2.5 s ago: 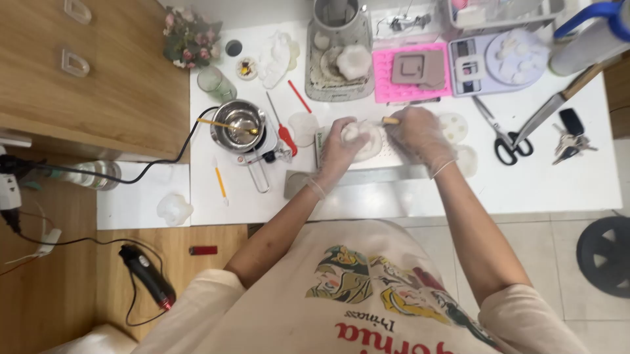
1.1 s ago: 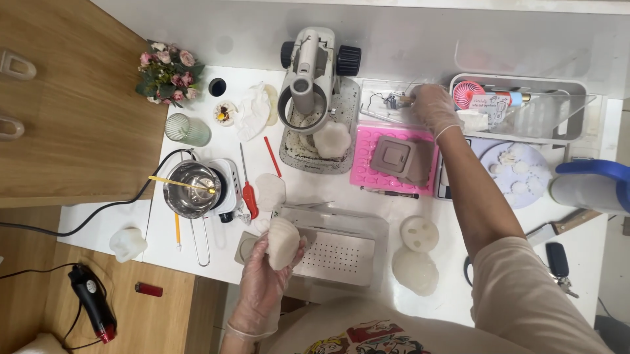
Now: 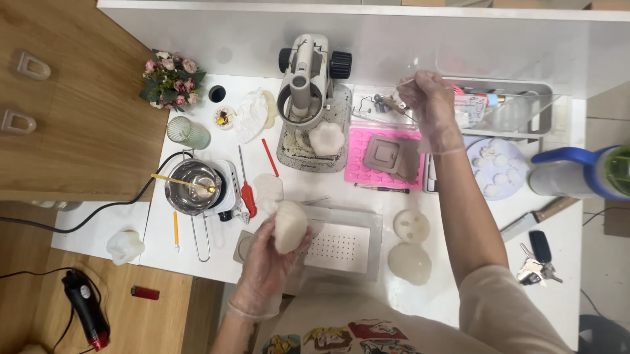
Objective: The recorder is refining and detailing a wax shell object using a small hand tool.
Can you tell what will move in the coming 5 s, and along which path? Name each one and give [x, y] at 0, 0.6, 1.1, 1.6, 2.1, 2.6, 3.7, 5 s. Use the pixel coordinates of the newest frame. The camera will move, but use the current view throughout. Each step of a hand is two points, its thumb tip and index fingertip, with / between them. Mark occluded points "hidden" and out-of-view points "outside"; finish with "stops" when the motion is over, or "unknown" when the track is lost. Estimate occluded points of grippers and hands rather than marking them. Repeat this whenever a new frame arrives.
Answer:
white wax shell: [289, 227] [291, 185] [287, 198] [291, 207] [290, 213] [294, 235] [324, 299] [331, 298]
candle wick with metal tab: [406, 87] [319, 234] [302, 234] [299, 242] [302, 251] hidden hidden hidden
left hand: [270, 218]/[288, 208] [264, 178]/[293, 162] [254, 189]/[287, 173] [261, 200]/[292, 179] [260, 207]/[288, 186] [286, 243]/[274, 190] [340, 318]/[302, 266] [347, 315]/[316, 272]
right hand: [420, 73]/[414, 76] [338, 221]/[341, 224] [310, 245]/[312, 240] [301, 249]/[311, 246] [303, 260]/[315, 253] [322, 243]/[325, 238] [356, 256]/[358, 222] [363, 265]/[361, 221]

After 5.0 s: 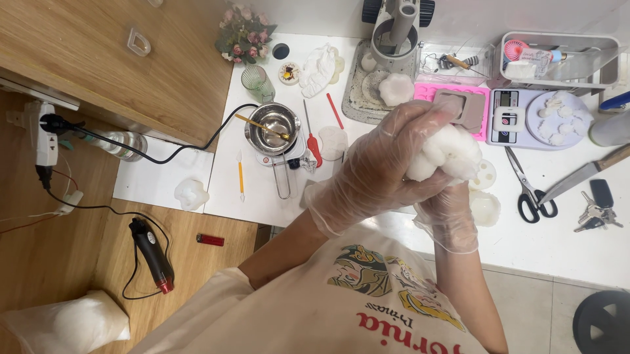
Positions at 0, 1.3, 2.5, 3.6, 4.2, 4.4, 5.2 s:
white wax shell: [445, 153] [444, 151] [389, 111] [369, 102] [378, 108] [412, 136] [416, 161]
candle wick with metal tab: hidden hidden [409, 127] [409, 120] [458, 112] [461, 106] hidden
left hand: [451, 179]/[443, 116] [454, 178]/[443, 109] [363, 93]/[390, 82] [351, 90]/[385, 84] [354, 93]/[404, 88] [405, 133]/[419, 103] [414, 179]/[427, 121]
right hand: [450, 155]/[438, 129] [441, 153]/[436, 126] [417, 135]/[423, 135] [450, 144]/[453, 150] [479, 138]/[480, 150] [476, 136]/[467, 139] [460, 149]/[454, 144]

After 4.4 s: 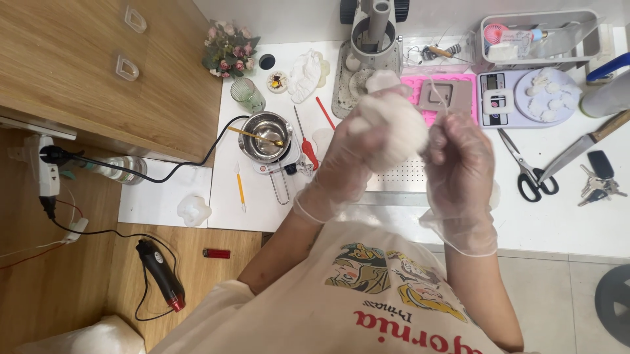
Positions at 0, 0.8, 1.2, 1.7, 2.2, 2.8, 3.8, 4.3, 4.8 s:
white wax shell: [394, 129] [398, 153] [378, 155] [372, 145] [393, 134] [393, 118] [368, 115] [369, 112] [376, 111]
wooden-handled awl: [438, 52] [438, 52] [438, 52] [438, 52] [431, 54] [504, 46] [443, 127] [419, 144] [400, 143]
candle wick with metal tab: [438, 94] hidden hidden [404, 130] [414, 113] [427, 116] [403, 124] [392, 128] [395, 127]
left hand: [384, 127]/[398, 97] [397, 171]/[407, 113] [378, 169]/[390, 117] [368, 140]/[381, 116] [394, 125]/[391, 111] [383, 110]/[403, 93] [347, 99]/[376, 93] [343, 98]/[376, 95] [348, 102]/[378, 96]
right hand: [457, 122]/[448, 127] [445, 137]/[438, 133] [414, 153]/[396, 154] [442, 135]/[436, 127] [441, 60]/[442, 62] [453, 56]/[447, 68] [419, 117]/[422, 116] [397, 139]/[400, 141] [399, 129]/[410, 133]

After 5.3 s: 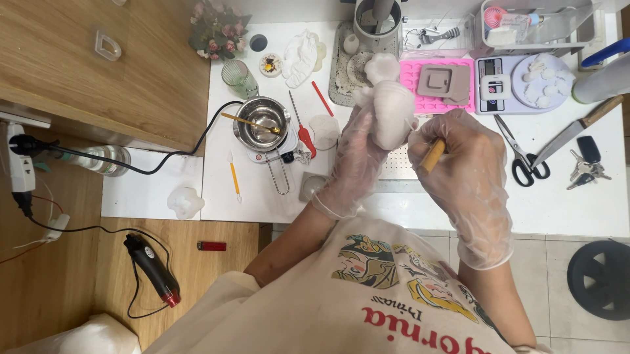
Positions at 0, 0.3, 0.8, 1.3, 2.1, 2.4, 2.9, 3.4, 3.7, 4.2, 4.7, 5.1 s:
wooden-handled awl: [433, 154] [433, 152] [498, 151] [501, 141] [478, 139] [480, 136] [481, 139] [471, 144] [454, 151] [462, 153] [472, 157] [467, 160]
candle wick with metal tab: [412, 127] [417, 131] [423, 137] [417, 143] [412, 147] [414, 144] [420, 153] hidden hidden hidden hidden hidden
left hand: [366, 110]/[383, 88] [368, 110]/[382, 90] [356, 101]/[388, 93] [357, 100]/[393, 97] [357, 104]/[386, 96] [359, 100]/[395, 97] [364, 99]/[395, 95] [360, 100]/[392, 96] [359, 100]/[393, 95] [359, 101]/[394, 96] [357, 100]/[394, 90] [360, 101]/[398, 92]
right hand: [417, 139]/[426, 139] [415, 135]/[424, 134] [482, 119]/[460, 114] [453, 137]/[456, 127] [430, 135]/[436, 139] [434, 131]/[443, 132] [429, 132]/[429, 139] [418, 132]/[420, 136] [410, 134]/[413, 131] [418, 136]/[420, 140] [425, 141]/[426, 147] [424, 139]/[424, 146]

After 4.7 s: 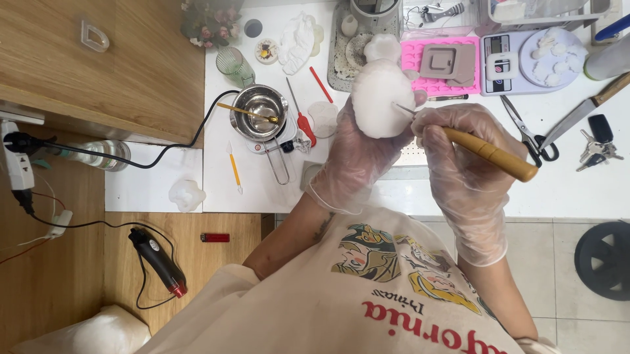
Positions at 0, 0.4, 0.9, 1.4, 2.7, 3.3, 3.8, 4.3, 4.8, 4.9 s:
wooden-handled awl: [474, 145] [469, 148] [446, 166] [456, 163] [479, 146] [465, 156] [462, 159] [452, 162] [438, 167] [436, 168]
left hand: [356, 85]/[395, 73] [358, 86]/[398, 75] [353, 84]/[401, 76] [354, 87]/[393, 73] [357, 86]/[396, 72] [364, 85]/[400, 70] stops
right hand: [425, 127]/[428, 134] [425, 125]/[426, 132] [402, 132]/[410, 132] [412, 135]/[420, 136] [429, 128]/[433, 134] [419, 128]/[424, 135] [418, 126]/[425, 127] [409, 128]/[419, 127] [405, 126]/[413, 129] [406, 128]/[411, 129]

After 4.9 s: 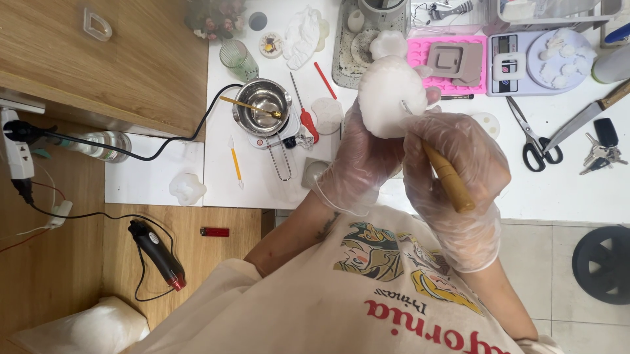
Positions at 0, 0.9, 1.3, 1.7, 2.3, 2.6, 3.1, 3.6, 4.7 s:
white wax shell: [392, 96] [394, 99] [395, 98] [390, 97] [394, 98] [396, 98] [392, 83] [444, 104] [460, 120]
wooden-handled awl: [443, 169] [449, 163] [453, 155] [453, 150] [452, 148] [445, 148] [479, 127] hidden hidden
left hand: [374, 85]/[412, 74] [367, 85]/[406, 73] [367, 83]/[406, 76] [365, 81]/[407, 73] [368, 79]/[409, 79] [370, 79]/[410, 74] [366, 98]/[381, 58] [466, 143]/[438, 53] [482, 154]/[468, 64]
right hand: [413, 128]/[419, 129] [409, 125]/[419, 129] [404, 138]/[459, 104] [438, 134]/[460, 150] [438, 127]/[455, 147] [438, 127]/[448, 151] [476, 132]/[483, 129] [476, 108]/[437, 85] [482, 119]/[441, 99]

